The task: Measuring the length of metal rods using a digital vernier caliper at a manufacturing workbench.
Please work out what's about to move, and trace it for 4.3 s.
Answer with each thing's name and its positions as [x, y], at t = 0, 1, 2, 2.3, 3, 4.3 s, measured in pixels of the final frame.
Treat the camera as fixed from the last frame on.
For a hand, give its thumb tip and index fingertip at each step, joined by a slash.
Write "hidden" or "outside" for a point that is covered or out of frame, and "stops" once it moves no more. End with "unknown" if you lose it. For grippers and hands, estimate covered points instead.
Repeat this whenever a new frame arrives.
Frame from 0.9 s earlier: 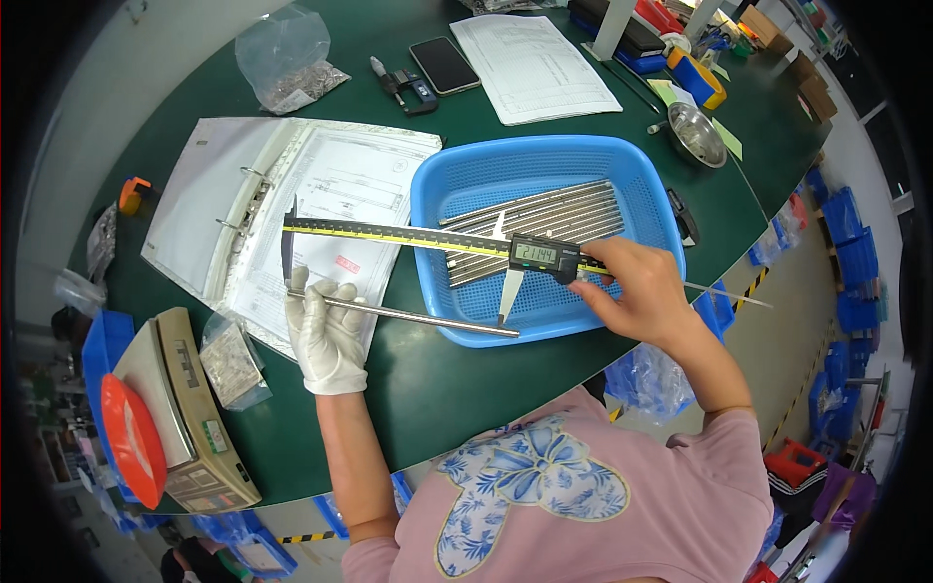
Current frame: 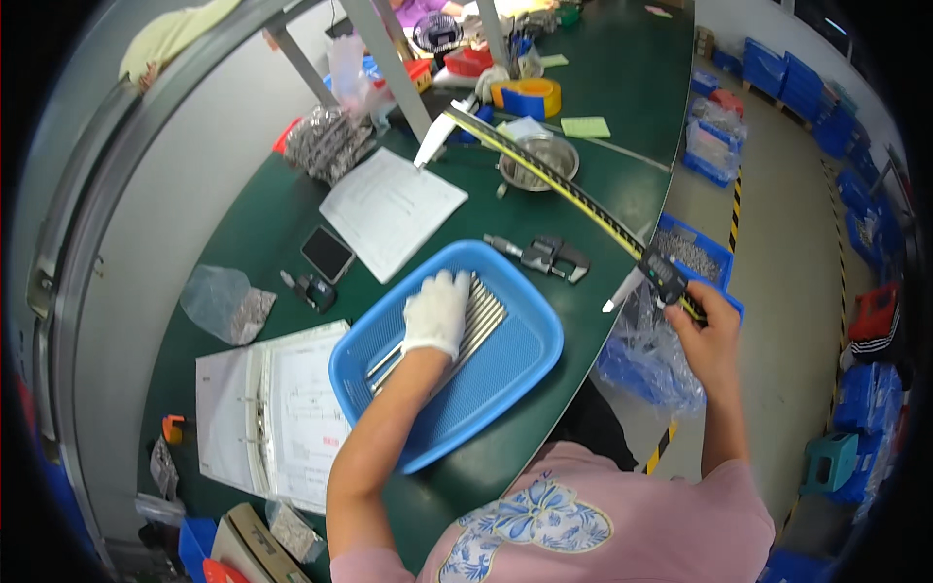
long digital vernier caliper: [598, 216] [500, 210] [463, 273] [513, 247] [484, 384] [409, 193]
metal rod: hidden [319, 421] [471, 348] [509, 327] [459, 362] [459, 362]
left hand: [458, 294]/[461, 283] [278, 397]/[276, 383] [442, 367]/[439, 350] [503, 330]/[499, 321] [310, 428]/[423, 395] [320, 409]/[319, 400]
right hand: [668, 312]/[685, 287] [616, 299]/[622, 268] [579, 336]/[587, 298] [635, 325]/[644, 287] [572, 367]/[551, 327] [407, 197]/[409, 194]

